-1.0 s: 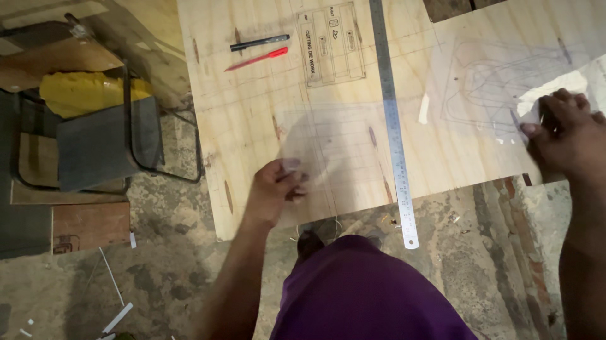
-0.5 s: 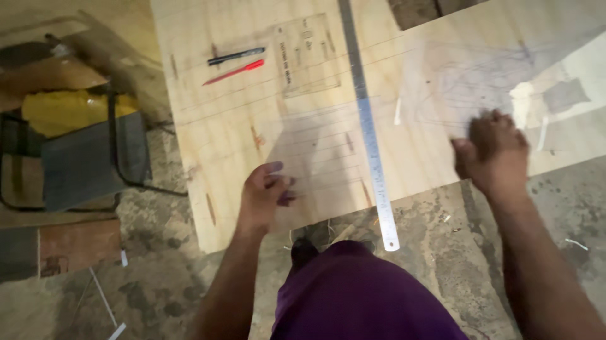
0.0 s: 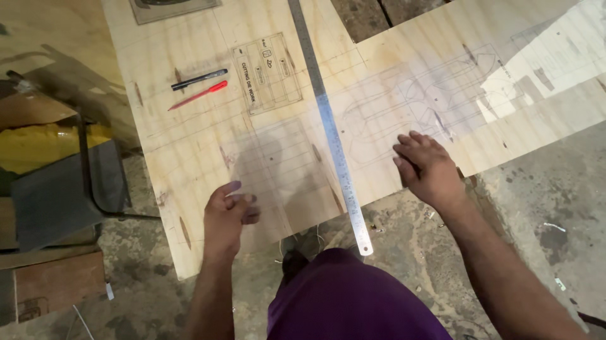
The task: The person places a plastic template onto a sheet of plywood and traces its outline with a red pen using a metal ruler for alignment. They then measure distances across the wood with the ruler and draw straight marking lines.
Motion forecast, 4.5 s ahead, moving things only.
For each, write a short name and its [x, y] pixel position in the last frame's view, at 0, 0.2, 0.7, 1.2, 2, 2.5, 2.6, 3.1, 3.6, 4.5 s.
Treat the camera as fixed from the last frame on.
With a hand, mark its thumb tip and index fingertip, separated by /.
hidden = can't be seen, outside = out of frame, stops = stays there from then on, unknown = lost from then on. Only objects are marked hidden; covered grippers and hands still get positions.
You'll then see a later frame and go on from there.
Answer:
clear plastic template with straight lines: [279, 178] [278, 179] [275, 173] [270, 162] stops
clear plastic template with curved outlines: [393, 118] [389, 119] [359, 131] [365, 139] [375, 128] [351, 140] [352, 138] [315, 142] [303, 133] [294, 118]
long clear plastic template with printed outlines: [521, 66] [521, 66] [521, 66] [521, 66] [521, 66] [521, 66] [521, 66] [567, 51] [580, 44] [581, 43]
left hand: [247, 196]/[240, 184] [246, 198]/[237, 186] [239, 200]/[225, 192] [299, 208]/[281, 186] [297, 189]/[298, 175] [296, 183]/[295, 168] [298, 182]/[297, 168] [288, 186]/[286, 171] [276, 181]/[273, 167] [271, 172]/[267, 159]
right hand: [398, 159]/[398, 145] [397, 160]/[396, 147] [379, 174]/[380, 158] [427, 143]/[451, 127] [453, 150]/[452, 150] [448, 158]/[441, 154] [446, 158]/[441, 154] [430, 129]/[460, 112] [430, 134]/[459, 109] [419, 139]/[453, 110]

